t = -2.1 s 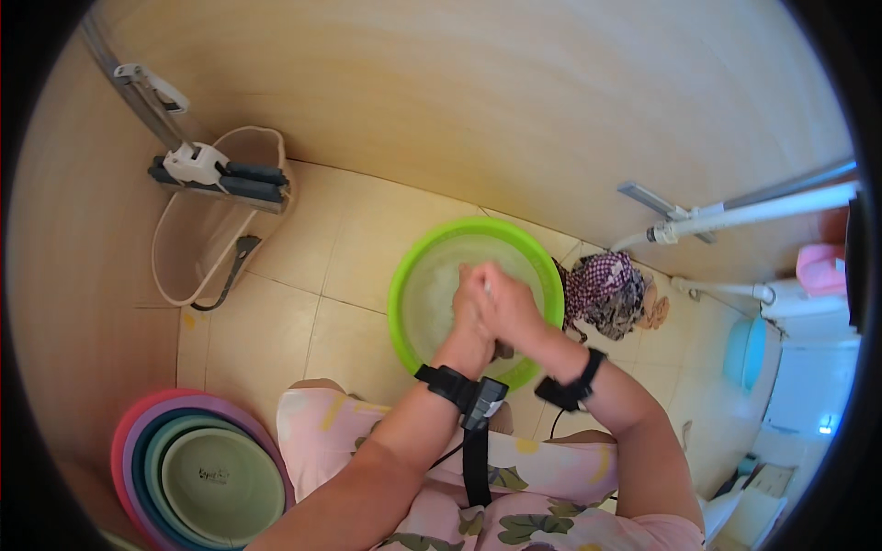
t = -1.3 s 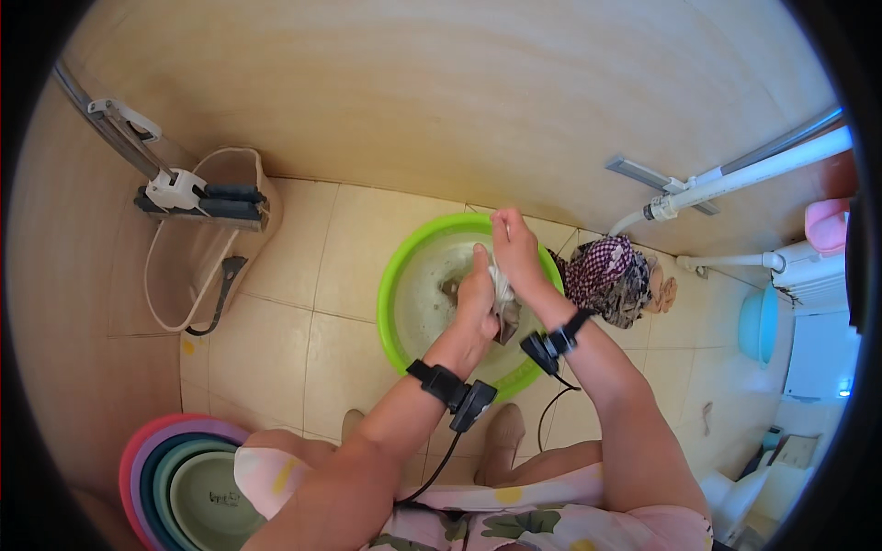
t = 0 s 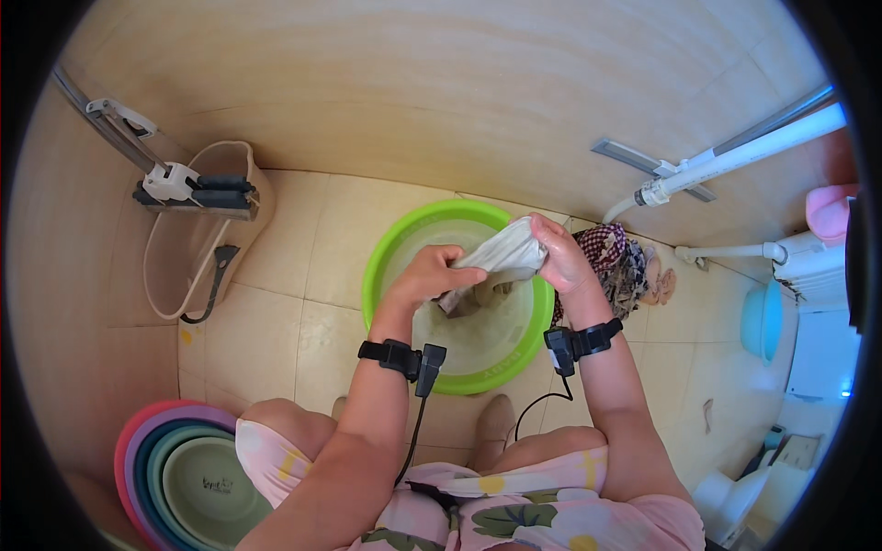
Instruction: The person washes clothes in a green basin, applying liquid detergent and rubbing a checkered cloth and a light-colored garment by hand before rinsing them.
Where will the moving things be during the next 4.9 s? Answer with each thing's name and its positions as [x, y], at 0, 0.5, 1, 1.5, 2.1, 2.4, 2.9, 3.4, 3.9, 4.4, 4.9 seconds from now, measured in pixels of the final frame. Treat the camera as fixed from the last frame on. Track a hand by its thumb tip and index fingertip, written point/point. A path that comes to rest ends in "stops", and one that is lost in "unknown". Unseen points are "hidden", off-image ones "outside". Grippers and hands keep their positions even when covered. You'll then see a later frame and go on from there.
grey-beige underwear: [493, 264] [494, 297] [457, 279] [439, 247] [479, 300] [501, 304] [470, 277] [451, 264] [479, 295] [454, 282] [447, 281]
left hand: [473, 272]/[471, 270] [466, 239]/[497, 246] [434, 256]/[445, 256] [407, 213]/[416, 198] [457, 242]/[477, 244] [481, 252]/[500, 260] [445, 226]/[458, 234] [436, 231]/[456, 236] [456, 247]/[476, 255] [415, 271]/[407, 260] [435, 250]/[453, 258]
right hand: [532, 216]/[516, 221] [469, 226]/[476, 228] [430, 256]/[432, 248] [497, 255]/[492, 251] [467, 239]/[470, 230] [478, 226]/[486, 224] [477, 268]/[482, 274] [447, 280]/[437, 269] [472, 250]/[473, 250] [486, 292]/[482, 261] [440, 293]/[440, 278]

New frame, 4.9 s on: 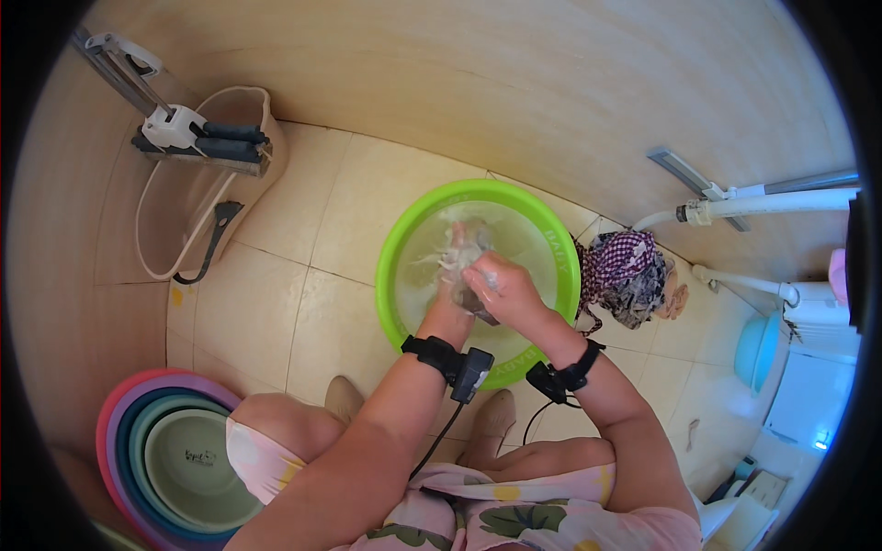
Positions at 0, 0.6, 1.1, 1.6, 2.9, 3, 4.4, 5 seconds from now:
grey-beige underwear: [471, 269] [478, 269] [469, 265] [455, 245] [470, 266] [475, 265] [507, 250] [520, 263]
left hand: [462, 233]/[479, 243] [443, 249]/[442, 249] [466, 236]/[468, 228] [433, 248]/[439, 250] [446, 257]/[444, 260] [446, 254]/[444, 256] [483, 226]/[498, 232] [543, 274]/[540, 269]
right hand: [464, 281]/[465, 264] [514, 284]/[497, 250] [459, 283]/[460, 262] [485, 273]/[481, 239] [504, 277]/[493, 247] [503, 275]/[495, 245] [505, 209]/[500, 217] [490, 225]/[490, 233]

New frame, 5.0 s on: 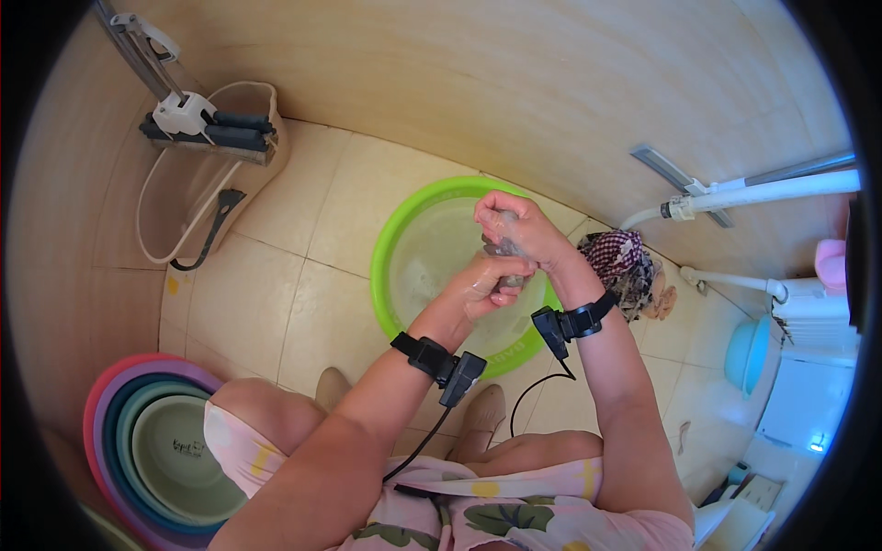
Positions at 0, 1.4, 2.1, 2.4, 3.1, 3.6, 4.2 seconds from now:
grey-beige underwear: [509, 251] [494, 227] [528, 223] [502, 231] [464, 211] [511, 231] [519, 253]
left hand: [530, 261]/[527, 258] [461, 177]/[483, 171] [446, 184]/[454, 176] [470, 179]/[487, 181] [392, 159]/[421, 158] [446, 191]/[427, 185] [491, 208]/[532, 214]
right hand: [480, 213]/[480, 221] [542, 233]/[538, 213] [622, 194]/[615, 192] [567, 216]/[564, 213] [524, 228]/[508, 221] [569, 198]/[554, 183] [552, 221]/[543, 191]

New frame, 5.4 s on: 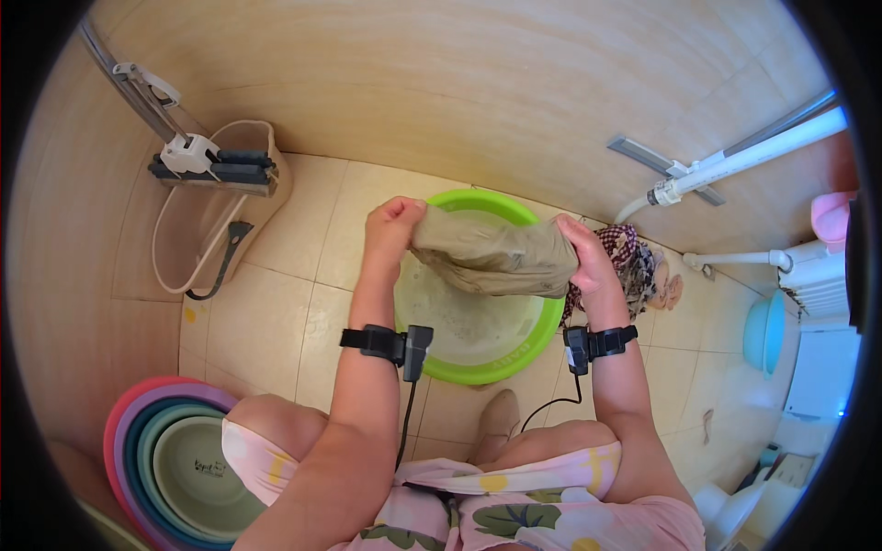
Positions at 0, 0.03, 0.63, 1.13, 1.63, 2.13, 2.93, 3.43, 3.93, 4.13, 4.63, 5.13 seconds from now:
grey-beige underwear: [493, 253] [490, 253] [462, 270] [458, 277] [444, 267] [451, 271] [470, 271] [456, 282] [454, 260] [469, 247] [472, 273] [468, 267]
left hand: [418, 198]/[420, 201] [417, 198]/[420, 200] [421, 254]/[411, 245] [453, 250]/[460, 249] [444, 265]/[444, 266] [435, 250]/[453, 248] [429, 263]/[424, 261] [450, 240]/[462, 244] [454, 264]/[453, 275] [439, 254]/[431, 253] [449, 248]/[466, 251] [441, 271]/[438, 273]
right hand: [560, 214]/[553, 216] [560, 216]/[552, 217] [491, 281]/[486, 249] [449, 285]/[448, 274] [474, 306]/[466, 271] [459, 304]/[442, 284] [507, 281]/[497, 248] [453, 290]/[453, 278] [493, 283]/[476, 261] [501, 268]/[487, 248] [460, 257]/[465, 247] [503, 285]/[489, 257]

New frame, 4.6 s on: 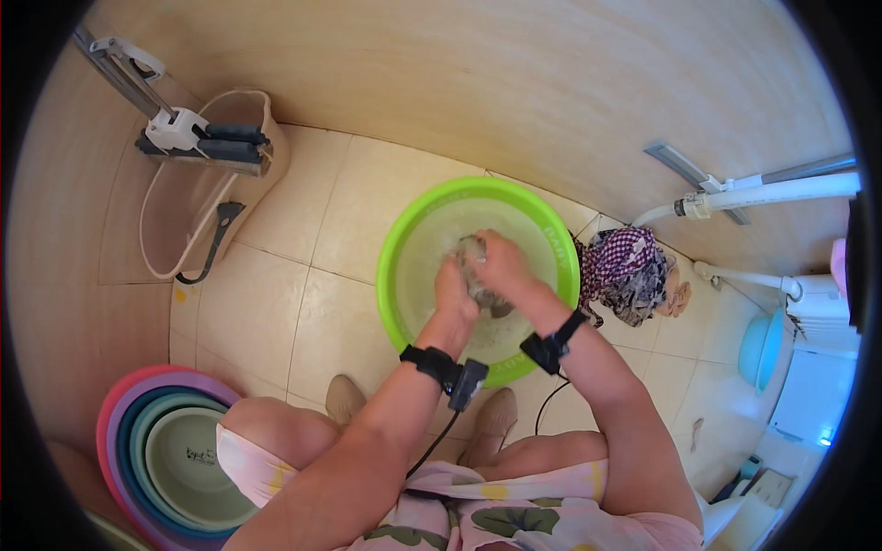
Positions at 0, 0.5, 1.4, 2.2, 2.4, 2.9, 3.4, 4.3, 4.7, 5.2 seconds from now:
grey-beige underwear: [481, 275] [474, 261] [500, 247] [508, 257] [507, 261] [518, 260] [614, 329] [614, 337] stops
green plastic basin: [478, 281] [478, 281] [478, 281] [478, 281] [478, 281] [478, 281] [472, 279] [451, 256] stops
purple checkered cloth: [615, 256] [615, 256] [615, 256] [615, 256] [615, 256] [615, 256] [615, 256] [615, 256] [599, 257] [665, 281]
sheer beige sock: hidden hidden hidden hidden hidden hidden hidden [591, 271] [409, 245] [366, 254]
left hand: [455, 239]/[473, 243] [443, 260]/[440, 261] [504, 234]/[508, 229] [540, 274]/[536, 274] [544, 275]/[537, 280] [535, 274]/[514, 250] [399, 233]/[384, 215] [462, 223]/[456, 212] [418, 238]/[418, 238] [363, 246]/[374, 241]
right hand: [466, 251]/[471, 239] [508, 278]/[496, 248] [502, 205]/[496, 208] [475, 239]/[488, 235] [485, 247]/[492, 238] [500, 230]/[511, 217] [633, 298]/[641, 293] [587, 272]/[581, 266] [570, 288]/[587, 266] [723, 301]/[726, 290]

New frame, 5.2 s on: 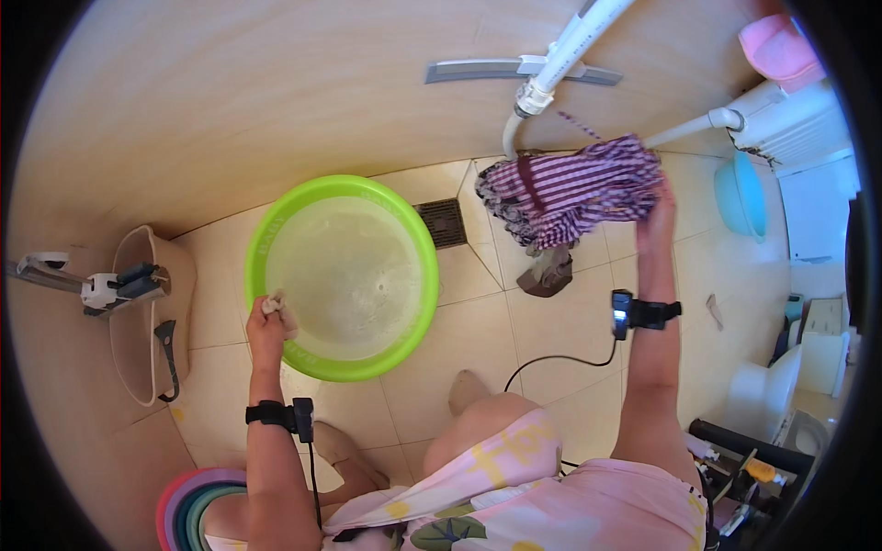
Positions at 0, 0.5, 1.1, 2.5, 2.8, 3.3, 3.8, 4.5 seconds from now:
green plastic basin: [342, 278] [343, 276] [323, 287] [390, 251] stops
purple checkered cloth: [579, 189] [591, 215] stops
sheer beige sock: [278, 311] [250, 303] [213, 301] [608, 277] [590, 246] [569, 212] [447, 213] [436, 265]
sheer beige sock: [714, 311] [714, 311] [714, 311] [714, 311] [699, 308] [659, 205] [472, 189] [447, 249]
left hand: [272, 306]/[279, 297] [265, 308]/[244, 302] [232, 290]/[231, 285] [618, 257]/[616, 254] [595, 231]/[589, 227] [546, 183]/[572, 185] [383, 194]/[388, 183] [403, 271]/[413, 267]
right hand: [649, 176]/[647, 162] [541, 244]/[551, 225] [410, 302]/[413, 291] [696, 318]/[703, 320] [682, 298]/[689, 300] [676, 242]/[670, 233] [513, 213]/[503, 199] [447, 256]/[451, 243]

